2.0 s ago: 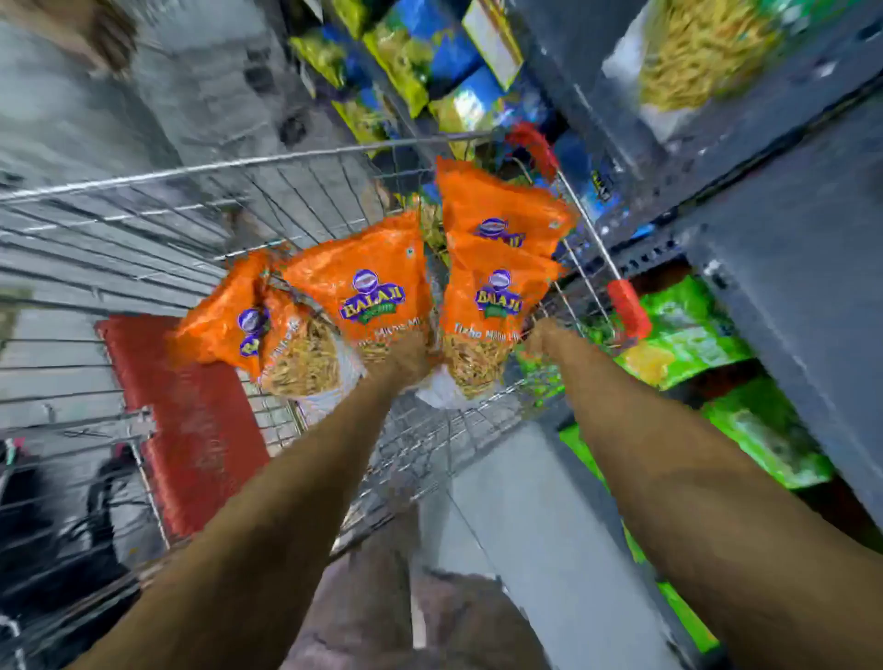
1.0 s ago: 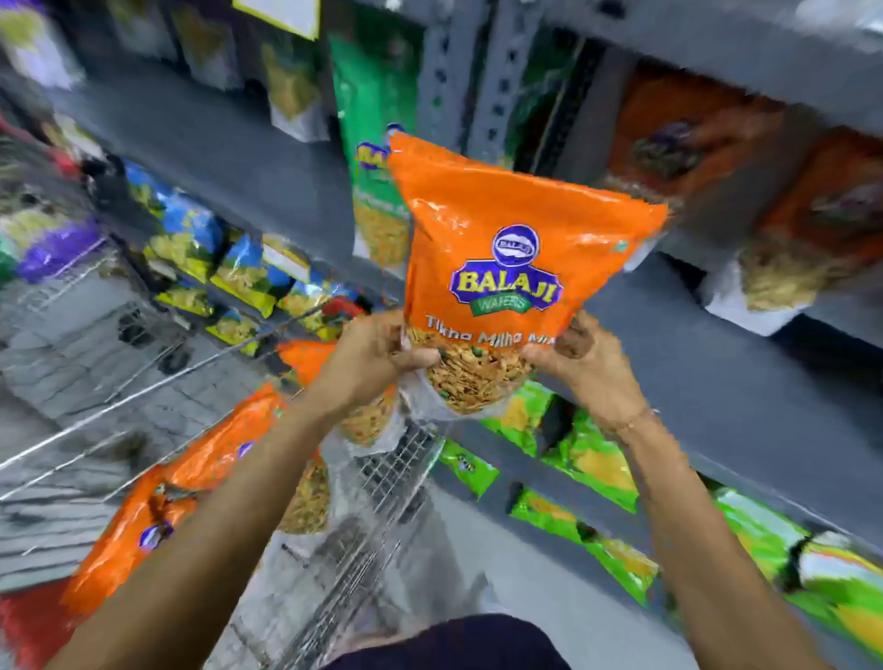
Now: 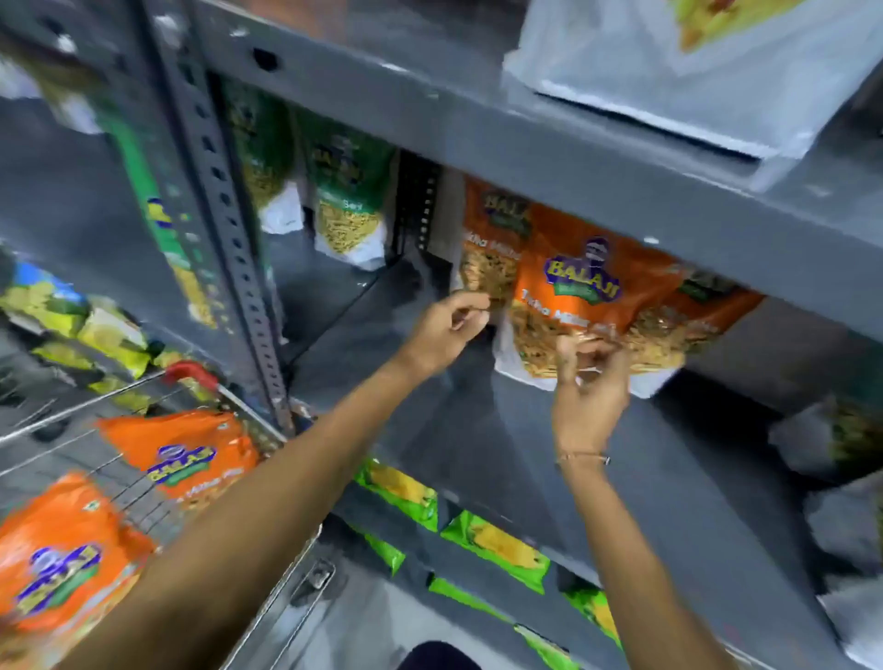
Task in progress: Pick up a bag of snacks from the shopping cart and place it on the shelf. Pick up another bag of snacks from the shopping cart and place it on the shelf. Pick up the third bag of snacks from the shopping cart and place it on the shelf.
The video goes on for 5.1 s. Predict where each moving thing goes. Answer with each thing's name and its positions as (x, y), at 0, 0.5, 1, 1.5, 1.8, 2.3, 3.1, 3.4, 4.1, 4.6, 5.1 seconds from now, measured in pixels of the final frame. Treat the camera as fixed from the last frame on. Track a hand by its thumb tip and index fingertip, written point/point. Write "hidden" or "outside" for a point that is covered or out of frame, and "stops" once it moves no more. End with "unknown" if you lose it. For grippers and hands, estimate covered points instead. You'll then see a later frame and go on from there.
orange Balaji snack bag: (186, 459) (186, 459) (208, 462) (165, 458) (142, 429) (612, 459) (786, 403) (819, 408) stops
orange Balaji snack bag: (62, 569) (62, 569) (62, 569) (62, 569) (62, 569) (62, 569) (62, 569) (62, 569) (62, 569) (67, 572) (74, 527)
left hand: (484, 317)/(487, 301) (124, 470)/(133, 468) (171, 519)/(166, 504) (140, 528)/(136, 515) (100, 530)/(99, 504) (542, 561)/(499, 506) (700, 447)/(688, 414) (618, 404)/(617, 397) (7, 653)/outside (54, 644)/(77, 643) (50, 595)/(41, 595)
right hand: (561, 338)/(576, 348) (215, 460)/(217, 460) (237, 506)/(256, 494) (193, 516)/(230, 476) (178, 505)/(241, 448) (589, 547)/(628, 522) (762, 468)/(782, 469) (666, 435)/(666, 414) (136, 552)/(133, 561) (139, 594)/(155, 560) (142, 580)/(157, 527)

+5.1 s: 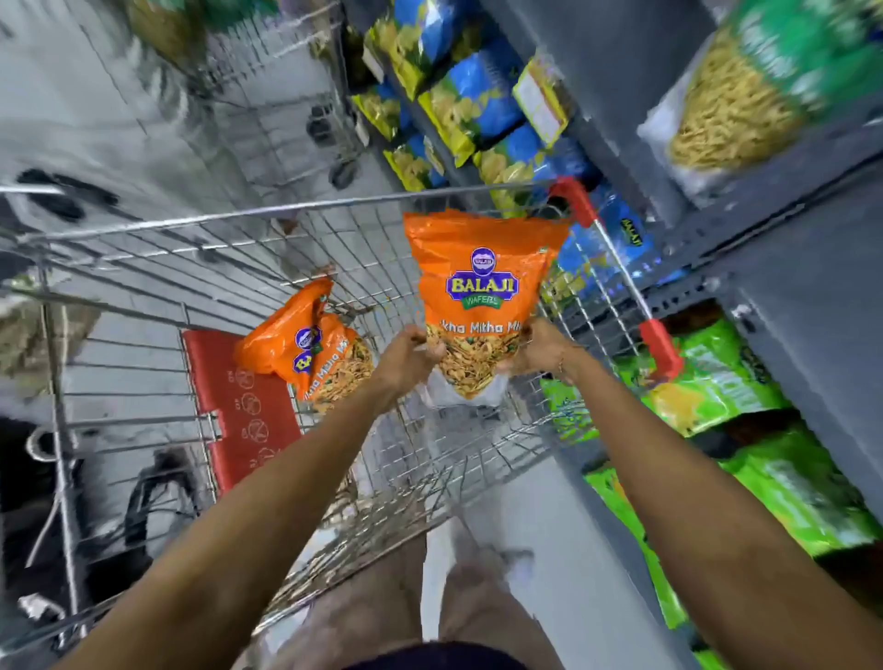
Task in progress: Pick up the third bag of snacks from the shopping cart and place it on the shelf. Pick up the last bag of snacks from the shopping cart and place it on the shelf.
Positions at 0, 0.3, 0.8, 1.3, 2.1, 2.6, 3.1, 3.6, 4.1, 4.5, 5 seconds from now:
orange Balaji snack bag: (480, 301) (689, 291) outside outside hidden hidden hidden hidden outside stops
orange Balaji snack bag: (312, 352) (312, 352) (312, 352) (312, 352) (312, 352) (322, 351) (332, 360) (439, 317) outside outside outside
left hand: (449, 345)/(439, 340) (591, 359)/(601, 313) outside outside (491, 324)/(496, 328) (344, 400)/(338, 400) (341, 405)/(330, 407) (412, 379)/(407, 351) outside outside outside
right hand: (502, 372)/(508, 330) (667, 411)/(705, 352) outside outside (562, 347)/(564, 334) (404, 352)/(393, 353) (380, 373)/(377, 362) (490, 366)/(492, 350) outside outside outside

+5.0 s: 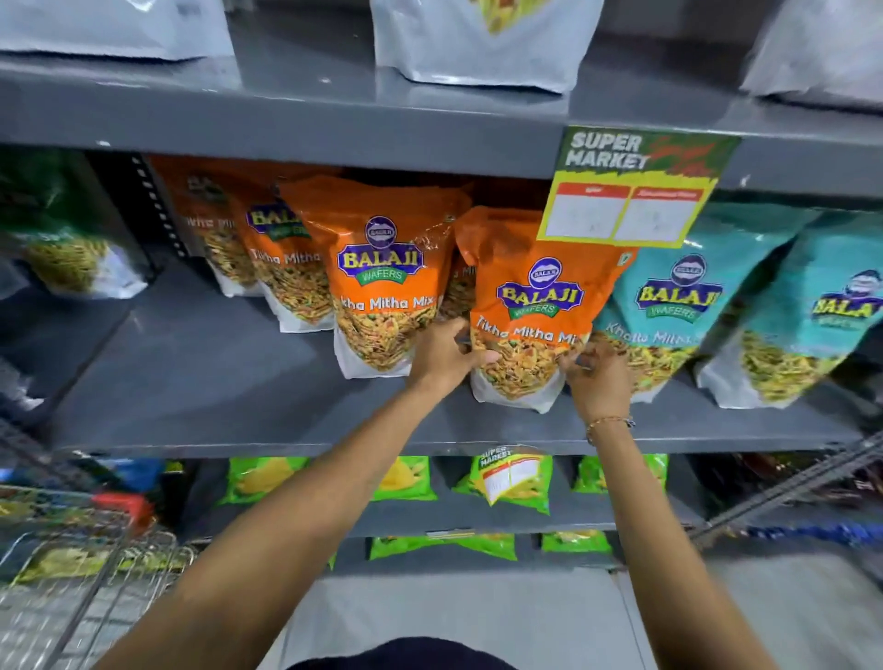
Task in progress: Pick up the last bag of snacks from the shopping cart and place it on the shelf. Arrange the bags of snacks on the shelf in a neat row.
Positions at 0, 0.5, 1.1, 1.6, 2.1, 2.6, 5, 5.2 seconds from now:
orange Balaji snack bag: (286, 249) (286, 249) (300, 248) (273, 252) (240, 250) (273, 239) stops
orange Balaji snack bag: (462, 276) (462, 276) (462, 276) (462, 276) (462, 276) (462, 276) (376, 254) (369, 250)
orange Balaji snack bag: (382, 273) (382, 273) (382, 273) (382, 273) (382, 273) (370, 273) (164, 285) (164, 285)
left hand: (499, 355)/(482, 338) (367, 312)/(375, 320) (226, 253)/(240, 269) (165, 250)/(218, 261) (143, 263)/(154, 252) (302, 308)/(320, 299) (333, 266)/(340, 267) (327, 268)/(329, 270)
right hand: (564, 360)/(574, 359) (406, 355)/(403, 358) (312, 264)/(307, 294) (283, 271)/(298, 296) (247, 271)/(251, 287) (414, 319)/(399, 327) (407, 289)/(418, 295) (407, 283)/(412, 300)

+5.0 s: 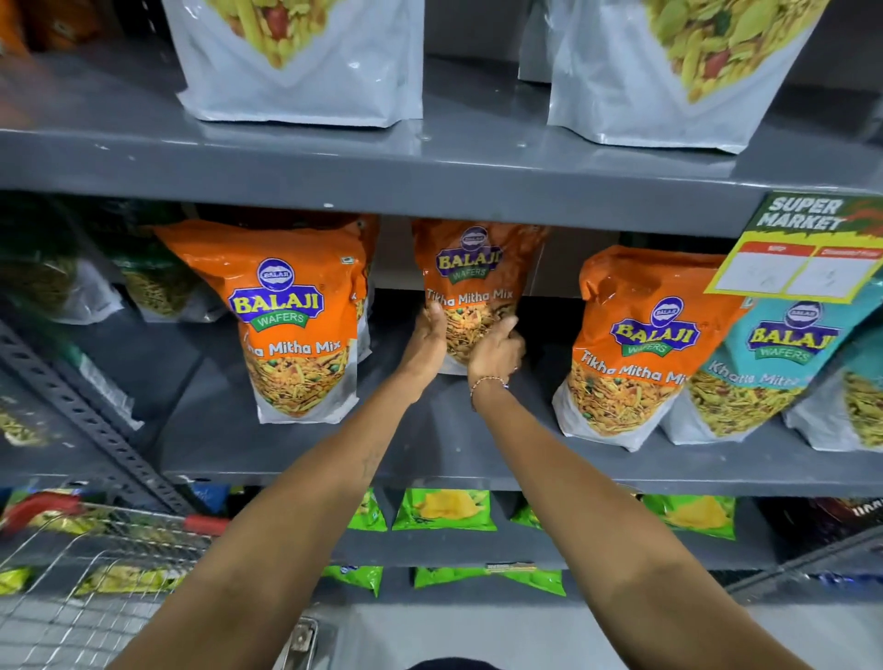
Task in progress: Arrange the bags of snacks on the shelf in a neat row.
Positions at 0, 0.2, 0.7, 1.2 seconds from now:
left hand: (436, 300)/(432, 299) (429, 302)/(420, 302) (518, 357)/(508, 333) (592, 371)/(582, 360)
right hand: (498, 322)/(502, 327) (501, 317)/(497, 331) (621, 374)/(605, 367) (697, 395)/(640, 395)

